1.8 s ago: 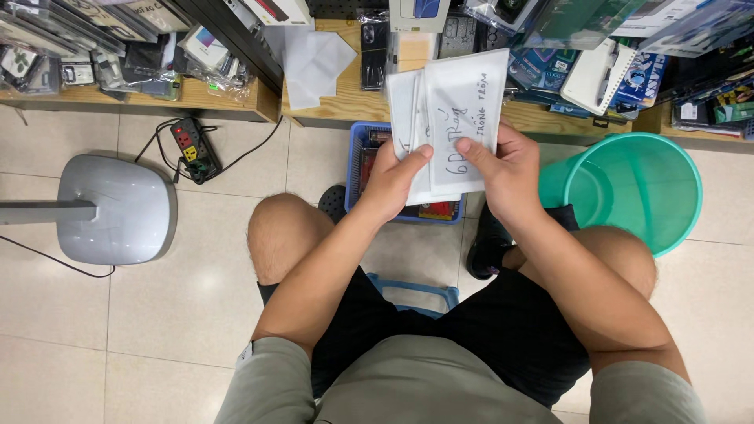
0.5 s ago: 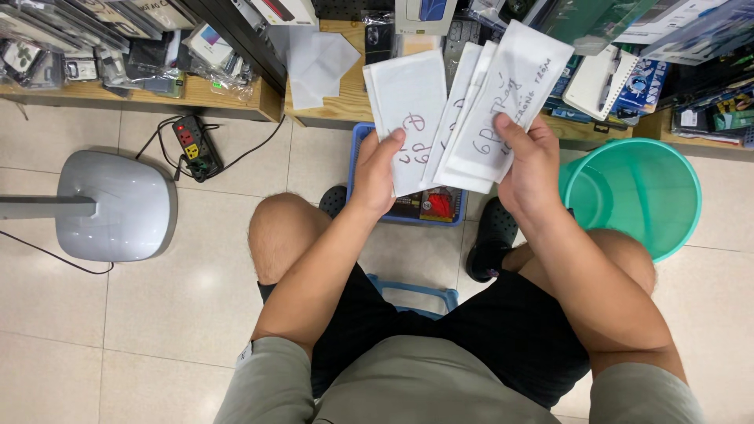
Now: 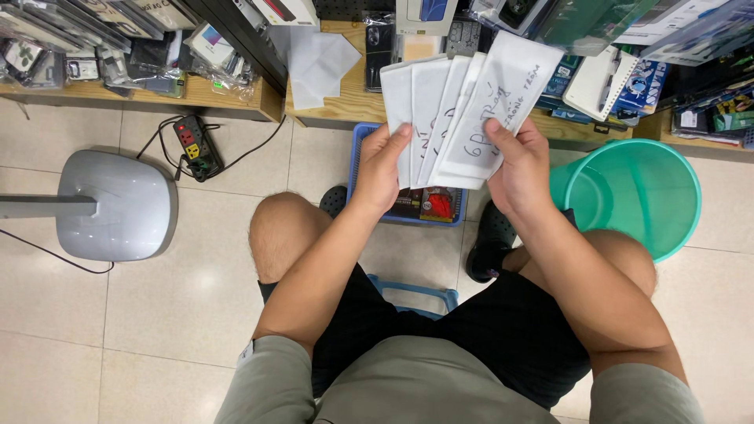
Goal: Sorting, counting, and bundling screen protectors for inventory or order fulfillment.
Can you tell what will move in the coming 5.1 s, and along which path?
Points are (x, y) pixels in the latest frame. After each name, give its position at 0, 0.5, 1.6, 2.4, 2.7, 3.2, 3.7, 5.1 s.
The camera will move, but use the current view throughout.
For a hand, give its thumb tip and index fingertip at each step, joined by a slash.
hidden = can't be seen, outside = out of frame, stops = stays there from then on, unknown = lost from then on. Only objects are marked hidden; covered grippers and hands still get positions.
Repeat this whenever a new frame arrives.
white paper sleeve marked '6P Trắng': (498, 106) (499, 108) (479, 121) (537, 88) (537, 84) (517, 89) (438, 118) (468, 181)
stack of white paper sleeves: (426, 121) (427, 121) (427, 144) (424, 195) (430, 190) (458, 194) (458, 194) hidden
white paper sleeve marked 'CNT 6P': hidden hidden (427, 135) (424, 195) (429, 190) (457, 194) (457, 194) hidden
left hand: (405, 124)/(421, 123) (401, 121)/(415, 112) (434, 129)/(434, 120) (422, 189)/(415, 184) (424, 185)/(414, 174) (453, 52)/(489, 52) (436, 98)/(471, 101) (449, 144)/(500, 179)
right hand: (490, 116)/(492, 103) (489, 117)/(493, 103) (469, 123)/(471, 121) (534, 106)/(538, 84) (529, 104)/(536, 92) (511, 107)/(515, 94) (435, 160)/(432, 164) (508, 131)/(508, 135)

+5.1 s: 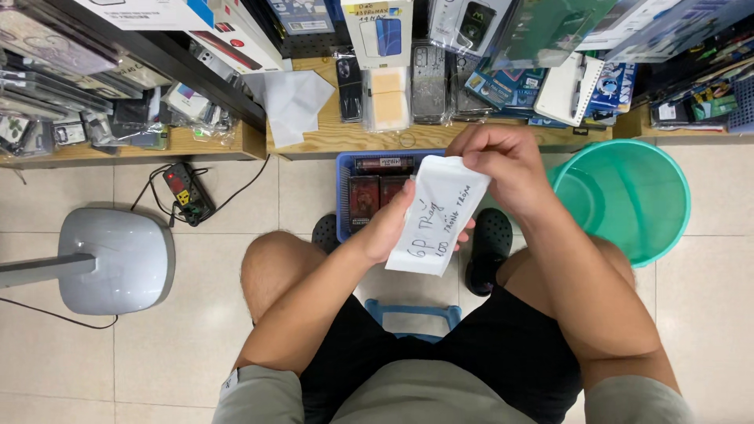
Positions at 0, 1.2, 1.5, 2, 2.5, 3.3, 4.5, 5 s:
white paper sleeve marked '6P Trắng': (435, 214) (429, 241) (427, 267) (386, 165) (380, 159) (399, 271) (374, 240) (395, 253)
white-framed screen protector: hidden (467, 169) (436, 196) (413, 181) (411, 185) (425, 206) (374, 162) (409, 182)
left hand: (411, 180)/(468, 207) (411, 178)/(472, 195) (398, 172)/(466, 187) (388, 176)/(425, 159) (386, 169)/(431, 159) (391, 171)/(455, 189) (329, 143)/(399, 145) (368, 163)/(433, 160)
right hand: (466, 162)/(467, 165) (537, 89)/(454, 98) (483, 123)/(411, 136) (479, 141)/(441, 98) (449, 158)/(424, 107) (473, 220)/(446, 147) (414, 269)/(380, 219) (445, 207)/(439, 136)

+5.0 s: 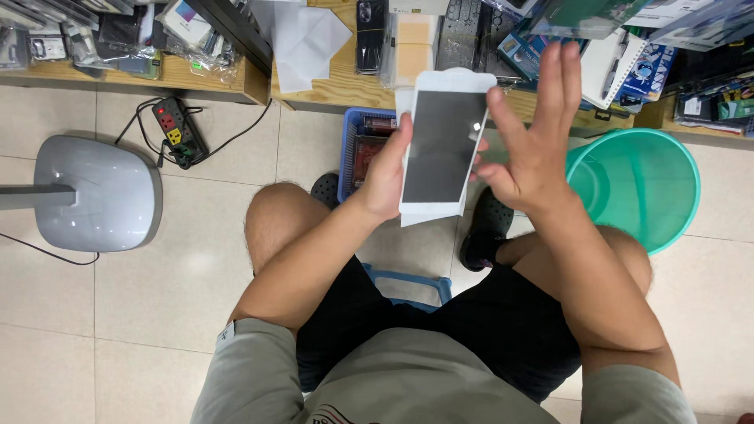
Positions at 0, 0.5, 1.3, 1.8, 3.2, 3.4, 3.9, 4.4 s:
white paper sleeve marked '6P Trắng': (418, 219) (409, 213) (390, 201) (417, 221) (385, 199) (386, 200) (403, 208) (414, 219)
white-framed screen protector: (444, 144) (436, 136) (401, 110) (451, 152) (396, 110) (389, 105) (418, 126) (443, 149)
left hand: (404, 116)/(474, 122) (397, 113)/(455, 108) (352, 87)/(440, 105) (420, 130)/(474, 132) (349, 82)/(435, 96) (340, 80)/(420, 80) (374, 98)/(451, 104) (407, 118)/(475, 132)
right hand: (484, 176)/(492, 93) (431, 215)/(412, 146) (430, 244)/(401, 185) (473, 195)/(472, 114) (418, 248)/(388, 191) (434, 238)/(405, 177) (459, 210)/(440, 142) (500, 171)/(489, 90)

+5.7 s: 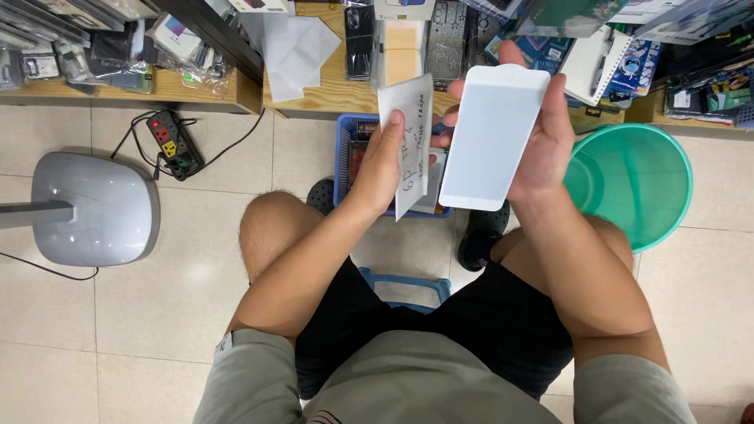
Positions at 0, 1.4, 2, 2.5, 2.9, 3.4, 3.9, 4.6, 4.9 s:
white paper sleeve marked '6P Trắng': (409, 144) (425, 153) (424, 153) (424, 149) (440, 153) (426, 214) (415, 210) (406, 203) (422, 219)
white-framed screen protector: (491, 138) (490, 149) (488, 146) (475, 135) (462, 132) (453, 135) (431, 122) (411, 107) (453, 141)
left hand: (396, 114)/(429, 105) (417, 124)/(441, 129) (418, 126)/(441, 132) (417, 128)/(440, 133) (448, 149)/(464, 122) (414, 133)/(476, 137) (390, 119)/(449, 121) (369, 109)/(434, 111) (423, 142)/(467, 153)
right hand: (559, 83)/(502, 47) (553, 89)/(506, 65) (553, 91)/(498, 66) (511, 105)/(493, 62) (464, 101)/(483, 77) (509, 125)/(502, 54) (460, 170)/(441, 97) (433, 220)/(412, 152) (471, 152)/(475, 68)

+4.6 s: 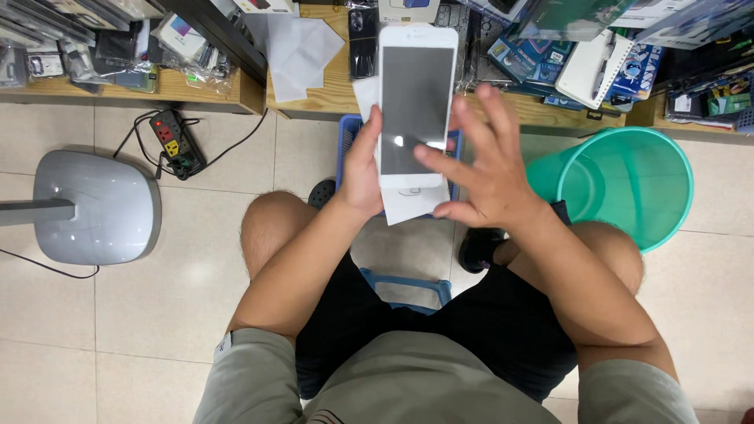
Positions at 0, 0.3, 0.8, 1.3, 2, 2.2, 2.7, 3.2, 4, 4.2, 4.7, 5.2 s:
white paper sleeve marked '6P Trắng': (410, 201) (426, 218) (403, 205) (392, 205) (433, 153) (435, 160) (425, 149) (406, 137) (423, 132) (433, 135) (443, 142) (441, 140)
white-framed screen protector: (416, 106) (457, 140) (423, 111) (412, 105) (471, 108) (477, 123) (523, 113) (535, 139) (563, 83) (551, 80) (547, 78) (544, 78)
left hand: (374, 107)/(439, 110) (427, 141)/(471, 152) (390, 113)/(439, 108) (366, 109)/(440, 116) (454, 151)/(463, 115) (441, 141)/(461, 125) (411, 117)/(427, 119) (407, 112)/(409, 120) (428, 129)/(406, 146) (439, 136)/(427, 142) (449, 144)/(439, 147) (448, 143)/(439, 144)
right hand: (438, 218)/(418, 149) (477, 150)/(481, 67) (412, 224)/(392, 154) (425, 247)/(396, 194) (458, 143)/(518, 65) (477, 123)/(512, 61) (575, 89)/(495, 61) (591, 129)/(532, 72) (626, 58)/(630, 15) (587, 63)/(608, 27) (559, 65)/(604, 38) (541, 79)/(600, 40)

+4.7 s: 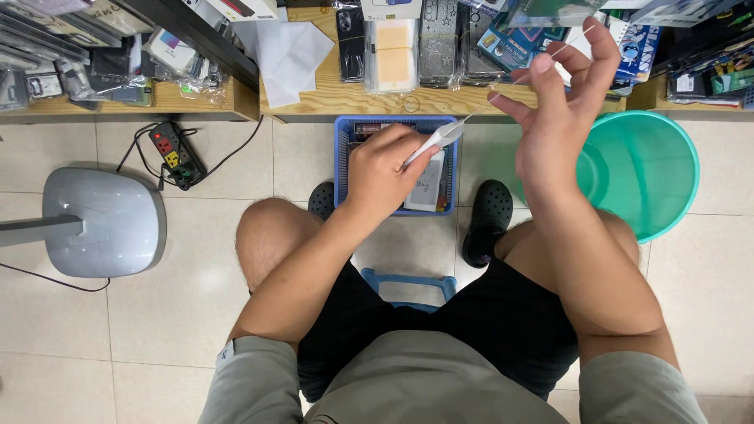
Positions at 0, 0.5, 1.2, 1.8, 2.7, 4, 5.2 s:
white paper sleeve marked '6P Trắng': (436, 140) (433, 138) (430, 172) (424, 169) (408, 150) (366, 192) (366, 192)
white-framed screen protector: (528, 73) (523, 74) (457, 111) (432, 103) hidden hidden hidden
white paper sleeve marked 'CNT 6P': (425, 183) (425, 183) (425, 183) (425, 183) (425, 183) (425, 183) (436, 151)
left hand: (434, 145)/(425, 149) (433, 144)/(424, 146) (436, 145)/(424, 167) (424, 132)/(413, 155) (390, 117)/(395, 136) (340, 91)/(341, 80) (378, 109)/(385, 105)
right hand: (538, 59)/(583, 29) (520, 75)/(578, 32) (496, 88)/(486, 63) (460, 112)/(448, 106) (434, 145)/(433, 140) (382, 171)/(382, 169) (437, 144)/(440, 130)

